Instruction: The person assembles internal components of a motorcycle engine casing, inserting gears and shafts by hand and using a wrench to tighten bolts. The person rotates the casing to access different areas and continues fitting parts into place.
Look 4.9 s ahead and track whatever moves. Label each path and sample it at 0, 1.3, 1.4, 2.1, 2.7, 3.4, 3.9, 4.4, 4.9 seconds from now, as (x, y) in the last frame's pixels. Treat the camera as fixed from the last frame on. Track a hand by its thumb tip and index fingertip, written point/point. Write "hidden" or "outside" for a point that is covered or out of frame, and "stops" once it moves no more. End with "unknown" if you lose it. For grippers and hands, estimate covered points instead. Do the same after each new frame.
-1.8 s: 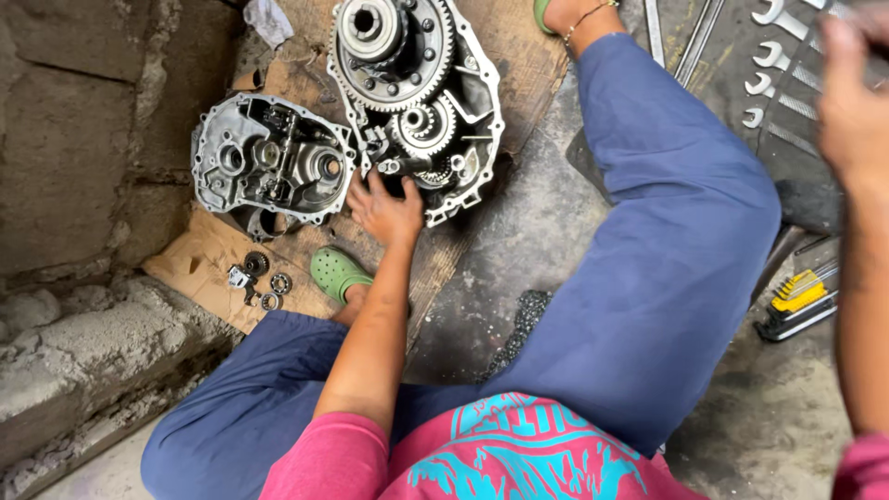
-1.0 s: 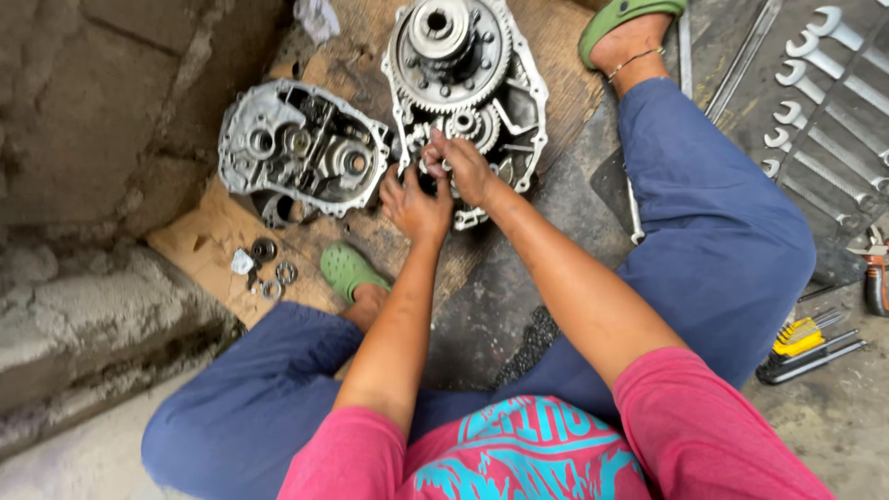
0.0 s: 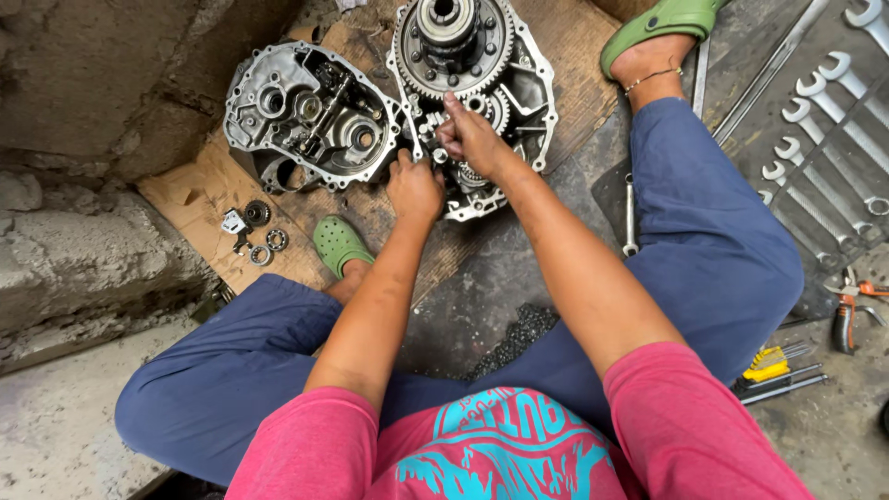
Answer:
left hand: (439, 176)/(428, 167) (450, 184)/(439, 180) (450, 185)/(439, 182) (453, 190)/(438, 184) (428, 176)/(417, 175) (415, 179)/(419, 185) (421, 184)/(425, 193) stops
right hand: (448, 92)/(461, 143) (489, 98)/(483, 134) (474, 106)/(475, 146) (490, 107)/(485, 153) (485, 114)/(478, 157) (489, 112)/(484, 157) (466, 111)/(463, 145) (447, 160)/(446, 136) (445, 156)/(448, 130)

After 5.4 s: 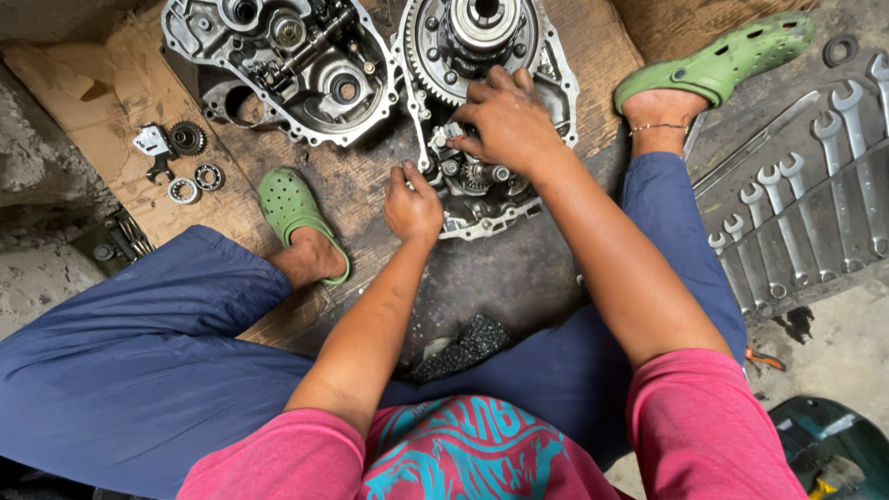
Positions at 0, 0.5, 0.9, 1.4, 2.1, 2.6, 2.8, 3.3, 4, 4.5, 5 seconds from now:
engine casing half with gears and shafts: (486, 108) (499, 126) (486, 122) (480, 121) (488, 124) (495, 119) (492, 122) (493, 119) (500, 141) (497, 140) (498, 153)
small metal bolt: (410, 183) (387, 150) (392, 150) (394, 149) (395, 144) (391, 140) (390, 140) (390, 142) (388, 104) hidden hidden
left hand: (411, 163)/(408, 172) (394, 131)/(391, 145) (397, 134)/(392, 144) (396, 133)/(395, 137) (398, 128)/(396, 138) (396, 123)/(392, 134) (397, 125)/(393, 135) (395, 126)/(390, 136) (400, 97)/(386, 101) (373, 135)/(341, 124) (388, 123)/(358, 109)
right hand: (453, 147)/(462, 120) (447, 144)/(464, 132) (449, 146)/(460, 121) (426, 141)/(434, 130) (542, 47)/(545, 54) (516, 101)/(490, 114) (497, 101)/(481, 121) (527, 135)/(506, 144) (376, 175)/(406, 198) (380, 146)/(388, 171) (424, 119)/(435, 160)

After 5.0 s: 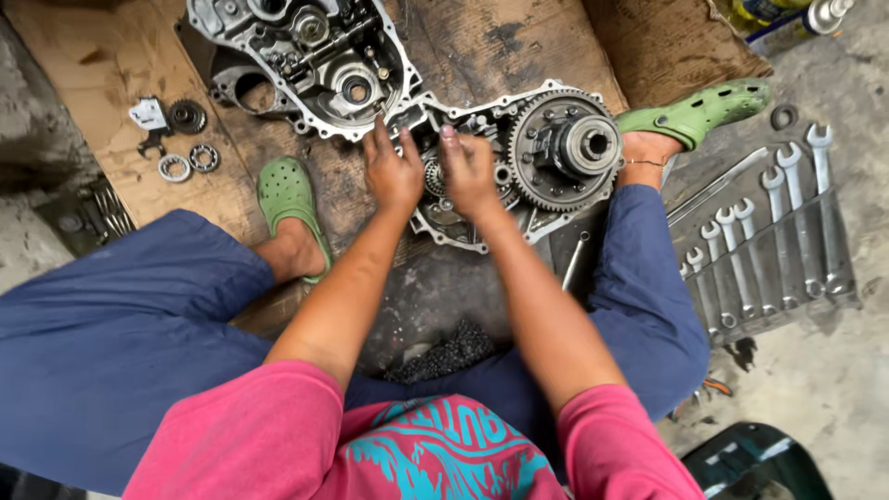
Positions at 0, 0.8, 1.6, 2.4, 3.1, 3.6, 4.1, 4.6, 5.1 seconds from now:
engine casing half with gears and shafts: (507, 167) (500, 175) stops
right hand: (448, 126)/(451, 166) (605, 110)/(602, 113) (546, 182)/(576, 146) (549, 188)/(590, 147) (563, 208)/(575, 148) (558, 204)/(589, 146) (616, 156)/(616, 154) (610, 179)/(612, 164) (604, 181)/(610, 169)

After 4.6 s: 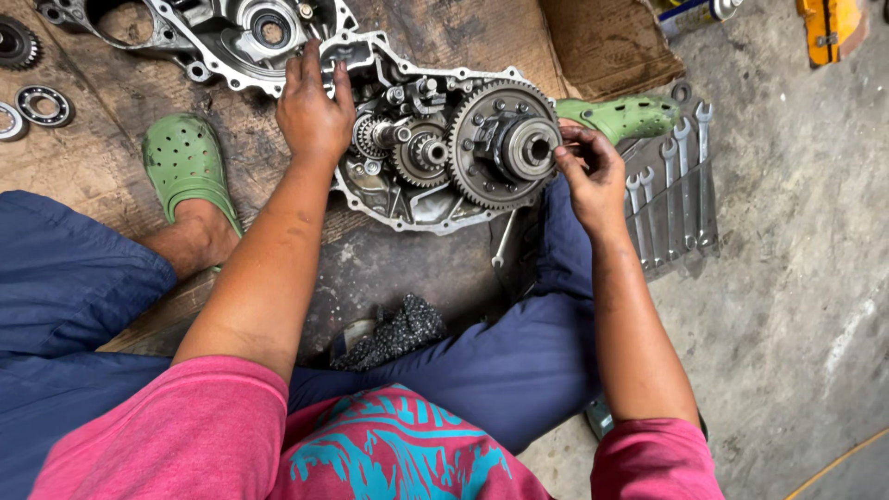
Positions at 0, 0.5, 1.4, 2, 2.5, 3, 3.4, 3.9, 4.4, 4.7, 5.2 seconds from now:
engine casing half with gears and shafts: (447, 142) (442, 140) (446, 138) (436, 104) (439, 107) (446, 121) (444, 121) (449, 117) (453, 78) (455, 49) (455, 25)
left hand: (340, 66)/(310, 38) (334, 63)/(307, 35) (324, 83)/(289, 57) (319, 119)/(279, 110) (330, 109)/(290, 100) (320, 99)/(282, 80) (325, 86)/(284, 68) (342, 92)/(297, 73) (374, 127)/(342, 95) (384, 97)/(349, 67) (392, 65)/(344, 35)
right hand: (559, 150)/(561, 134) (551, 151)/(557, 138) (566, 109)/(536, 101) (520, 21)/(515, 16) (537, 10)/(527, 7) (535, 74)/(530, 66) (544, 59)/(539, 54) (556, 44)/(547, 38) outside outside outside

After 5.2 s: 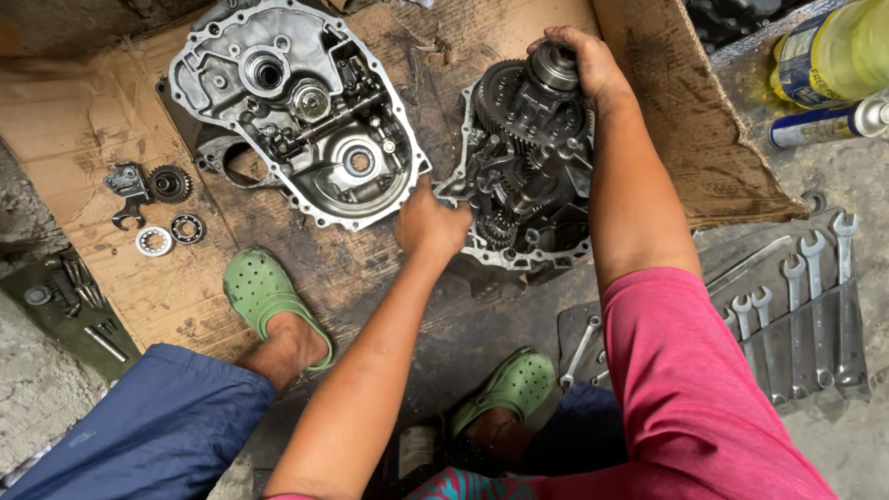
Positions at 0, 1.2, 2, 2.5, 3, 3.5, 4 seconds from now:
engine casing half with gears and shafts: (528, 167) (526, 167) (569, 167) (573, 169) (564, 163) stops
left hand: (463, 205)/(422, 176) (460, 185)/(409, 162) (512, 198)/(487, 203) (480, 182)/(474, 199) (380, 73)/(361, 53) (375, 131)/(365, 128) (435, 166)/(441, 149)
right hand: (549, 22)/(531, 31) (591, 229)/(593, 216) (674, 202)/(671, 188) (695, 159)/(690, 155) (621, 159)/(619, 174) (652, 198)/(640, 224) (629, 216)/(628, 239)

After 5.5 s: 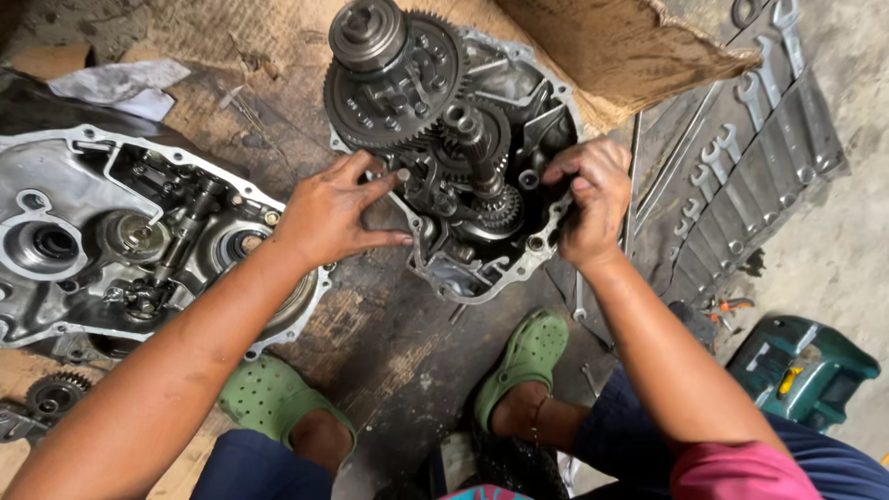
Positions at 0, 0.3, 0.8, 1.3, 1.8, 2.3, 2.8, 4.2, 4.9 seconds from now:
engine casing half with gears and shafts: (458, 167) (460, 165) (460, 158) (461, 158) (462, 156) (459, 157) (464, 150) (501, 141) (479, 152)
left hand: (407, 245)/(400, 173) (407, 246)/(399, 174) (405, 236)/(399, 173) (401, 197)/(391, 166) (423, 161)/(412, 152) (410, 171)/(394, 156) (448, 189)/(459, 165) (369, 173)/(369, 168) (380, 178)/(379, 174)
right hand: (584, 178)/(561, 183) (580, 181)/(565, 193) (586, 180)/(567, 193) (586, 170)/(568, 185) (587, 152)/(576, 168) (585, 152)/(574, 166) (588, 150)/(580, 163) (704, 54)/(672, 83) (636, 127)/(613, 142)

